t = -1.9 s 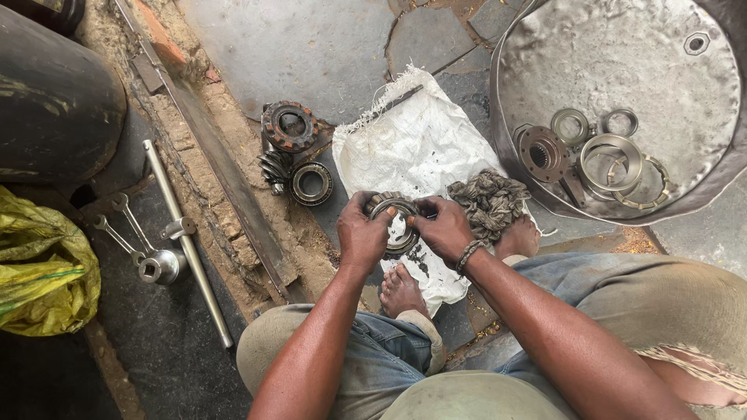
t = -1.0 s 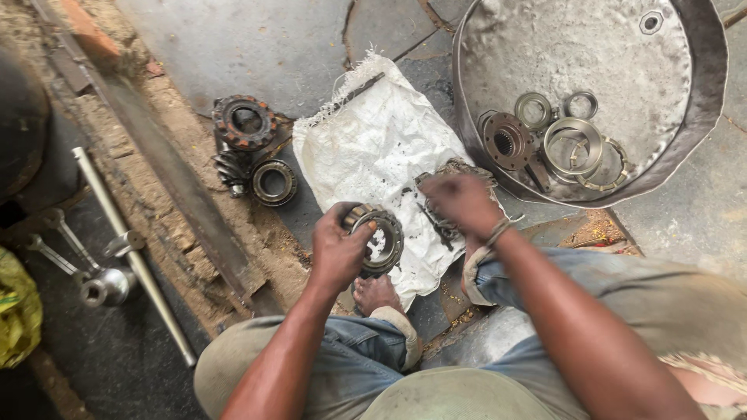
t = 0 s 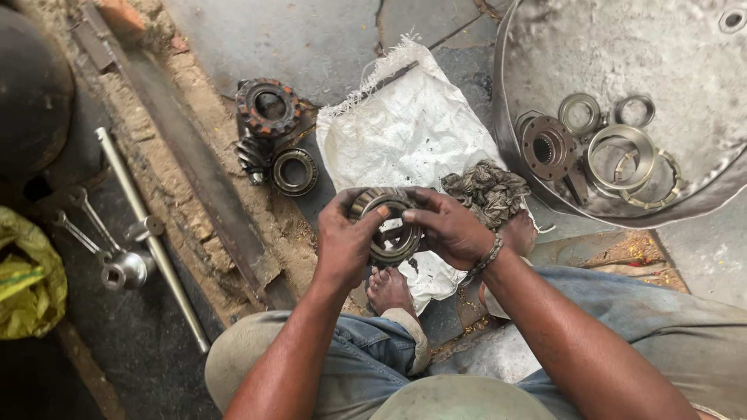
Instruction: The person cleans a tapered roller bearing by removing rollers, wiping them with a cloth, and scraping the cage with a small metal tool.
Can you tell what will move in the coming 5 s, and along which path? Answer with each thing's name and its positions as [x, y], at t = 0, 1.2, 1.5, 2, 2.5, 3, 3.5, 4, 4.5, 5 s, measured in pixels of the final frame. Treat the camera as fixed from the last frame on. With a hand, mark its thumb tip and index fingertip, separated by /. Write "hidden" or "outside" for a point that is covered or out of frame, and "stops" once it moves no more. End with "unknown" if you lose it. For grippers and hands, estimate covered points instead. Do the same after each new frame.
large tapered roller bearing: [386, 226] [387, 227] [395, 232] [374, 226] [372, 233] [398, 261] [389, 242] [390, 240] [388, 225] [387, 220]
left hand: [386, 208]/[378, 194] [391, 243]/[362, 172] [406, 241]/[383, 173] [381, 221]/[356, 169] [372, 220]/[359, 174] [377, 233]/[392, 190] [355, 202]/[386, 203] [394, 227]/[389, 209] [387, 213]/[380, 192] [387, 210]/[380, 187]
right hand: [407, 214]/[395, 197] [423, 209]/[388, 239] [431, 185]/[381, 198] [381, 261]/[386, 213] [390, 256]/[378, 221] [417, 243]/[391, 209] [404, 229]/[399, 203] [401, 224]/[401, 200] [409, 228]/[408, 204] [409, 224]/[413, 200]

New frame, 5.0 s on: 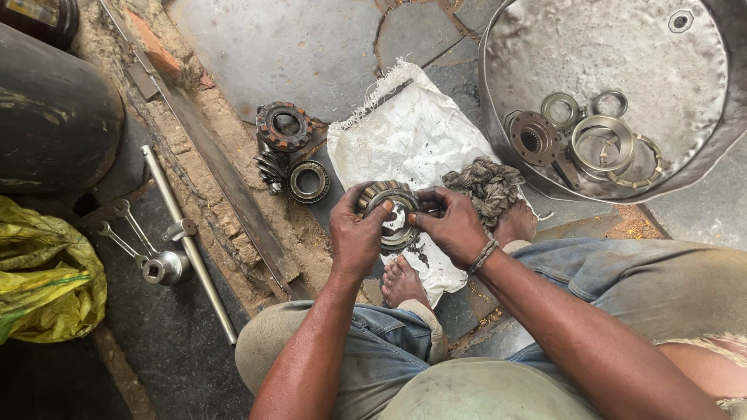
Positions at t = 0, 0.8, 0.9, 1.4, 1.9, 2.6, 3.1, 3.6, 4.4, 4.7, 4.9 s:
large tapered roller bearing: [390, 217] [385, 215] [390, 217] [403, 218] [421, 241] [396, 217] [391, 211] [392, 212] stops
left hand: [388, 205]/[380, 186] [385, 203]/[377, 184] [389, 205]/[380, 186] [397, 213]/[381, 195] [410, 232]/[402, 210] [386, 216]/[371, 190] stops
right hand: [410, 220]/[412, 199] [414, 213]/[412, 196] [405, 215]/[414, 204] [412, 212]/[418, 185] [421, 224]/[423, 202] [419, 236]/[415, 203] [418, 232]/[415, 200] [413, 226]/[418, 195] [418, 224]/[408, 181] [417, 222]/[408, 180] [411, 222]/[409, 178]

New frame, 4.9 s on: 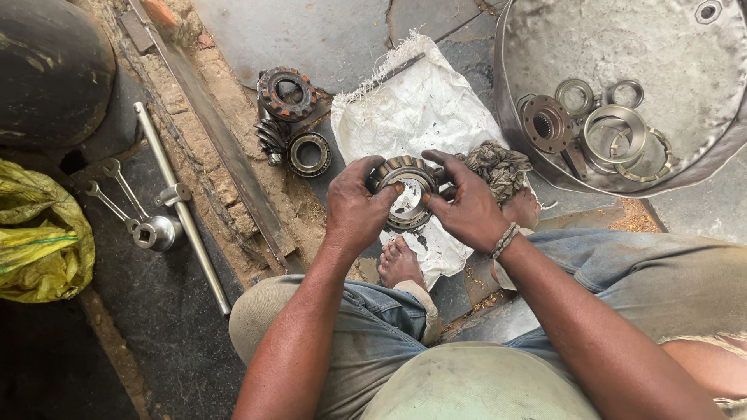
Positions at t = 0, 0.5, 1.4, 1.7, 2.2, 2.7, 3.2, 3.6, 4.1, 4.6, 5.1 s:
right hand: [424, 199]/[424, 153] [423, 198]/[430, 165] [427, 199]/[437, 167] [429, 199]/[436, 168] [428, 199]/[437, 168] [428, 198]/[433, 168] [427, 196]/[432, 168] [428, 197]/[432, 168] [428, 196]/[431, 169] [429, 194]/[431, 170] [433, 185]/[434, 169]

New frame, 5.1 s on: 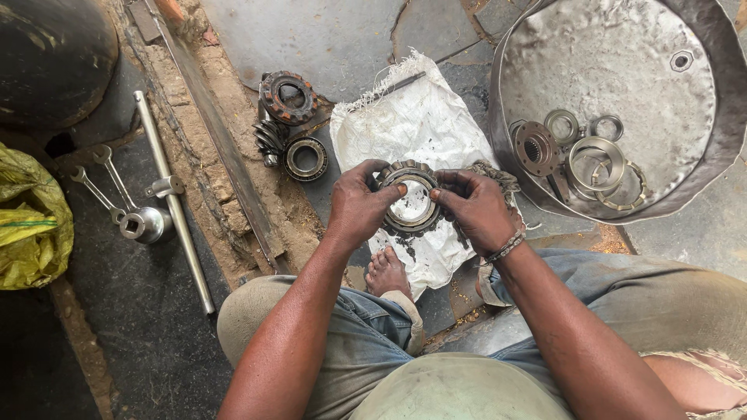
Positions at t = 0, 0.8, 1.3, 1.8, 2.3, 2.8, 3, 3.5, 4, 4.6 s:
large tapered roller bearing: [407, 199] [416, 201] [416, 204] [418, 202] [417, 201] [397, 203] [390, 198] [402, 202] [412, 198] [404, 194]
left hand: [402, 190]/[391, 172] [407, 194]/[395, 171] [410, 198]/[394, 170] [408, 195]/[396, 171] [408, 195]/[398, 172] [395, 196]/[382, 171] [387, 194]/[377, 173] [398, 196]/[387, 173] [406, 195]/[399, 168] [395, 194]/[386, 168]
right hand: [433, 194]/[434, 180] [438, 199]/[438, 182] [438, 198]/[438, 182] [438, 196]/[440, 177] [436, 196]/[438, 177] [463, 179]/[464, 166] [480, 181]/[488, 172] [438, 192]/[432, 190] [452, 172]/[432, 181] [450, 241]/[462, 230]

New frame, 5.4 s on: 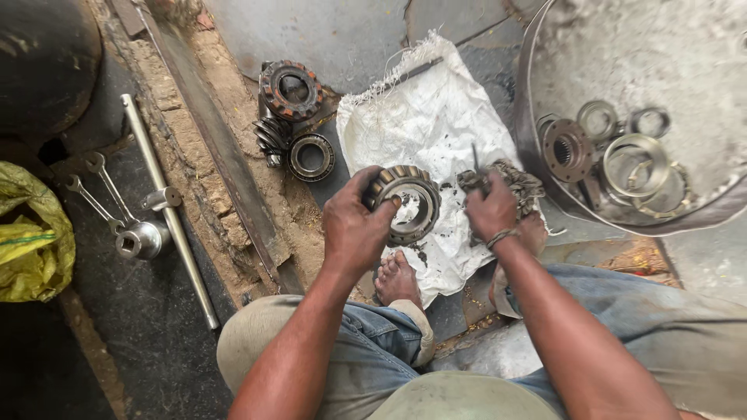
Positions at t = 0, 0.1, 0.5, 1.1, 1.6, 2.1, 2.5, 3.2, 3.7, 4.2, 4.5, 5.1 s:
large tapered roller bearing: [404, 204] [400, 203] [405, 207] [403, 209] [393, 206] [400, 209] [404, 214] [395, 218] [390, 212] [403, 218] stops
small thin metal scraping tool: [477, 167] [490, 144] [454, 202] [438, 196] [432, 205] [435, 208] [432, 203] [426, 209] [413, 214] [436, 243] [438, 261] [429, 257]
left hand: [393, 203]/[381, 172] [393, 201]/[380, 170] [400, 203]/[382, 171] [398, 205]/[379, 172] [388, 200]/[368, 170] [395, 203]/[376, 170] [398, 208]/[382, 174] [391, 212]/[377, 179] [385, 205]/[364, 174] [399, 214]/[385, 177] stops
right hand: [478, 193]/[479, 176] [488, 170]/[488, 151] [477, 232]/[465, 201] [473, 216]/[453, 196] [437, 217]/[430, 200] [451, 235]/[438, 209] [463, 230]/[441, 203] [445, 227]/[431, 209] [419, 230]/[413, 212] [465, 261]/[449, 246] [455, 289]/[447, 270] [449, 295]/[443, 283]

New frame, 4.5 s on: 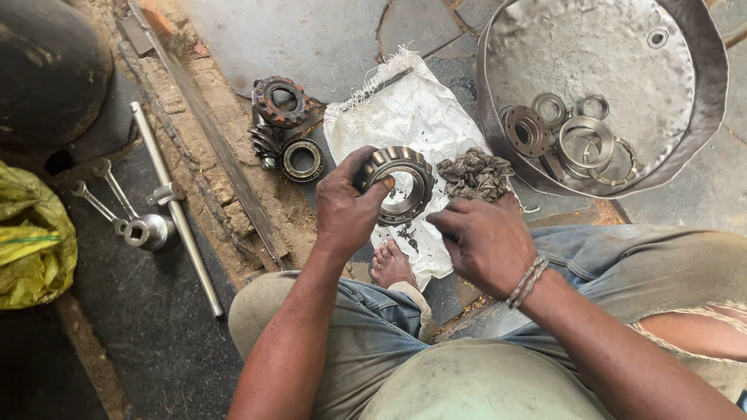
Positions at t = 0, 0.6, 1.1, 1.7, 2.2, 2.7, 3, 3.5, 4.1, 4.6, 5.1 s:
large tapered roller bearing: [394, 186] [394, 182] [395, 191] [395, 189] [383, 188] [396, 192] [393, 196] [398, 201] [415, 211] [419, 220] [417, 222]
small thin metal scraping tool: [425, 218] [417, 211] [417, 215] [418, 220] [412, 208] [423, 212] [415, 223] [421, 223] hidden hidden [444, 179]
left hand: [390, 183]/[375, 151] [388, 179]/[373, 149] [388, 184]/[375, 153] [387, 186]/[374, 155] [381, 186]/[366, 155] [391, 190]/[378, 161] [390, 191]/[375, 161] [395, 194]/[379, 165] [410, 204]/[403, 180] [414, 216]/[405, 189] [389, 176]/[398, 187]
right hand: [441, 237]/[433, 223] [437, 240]/[431, 230] [448, 221]/[424, 214] [449, 243]/[438, 228] [442, 218]/[427, 217] [457, 231]/[430, 219] [446, 234]/[431, 231] [452, 227]/[429, 222] [436, 214]/[445, 196] [425, 211]/[434, 194] [426, 207]/[434, 194]

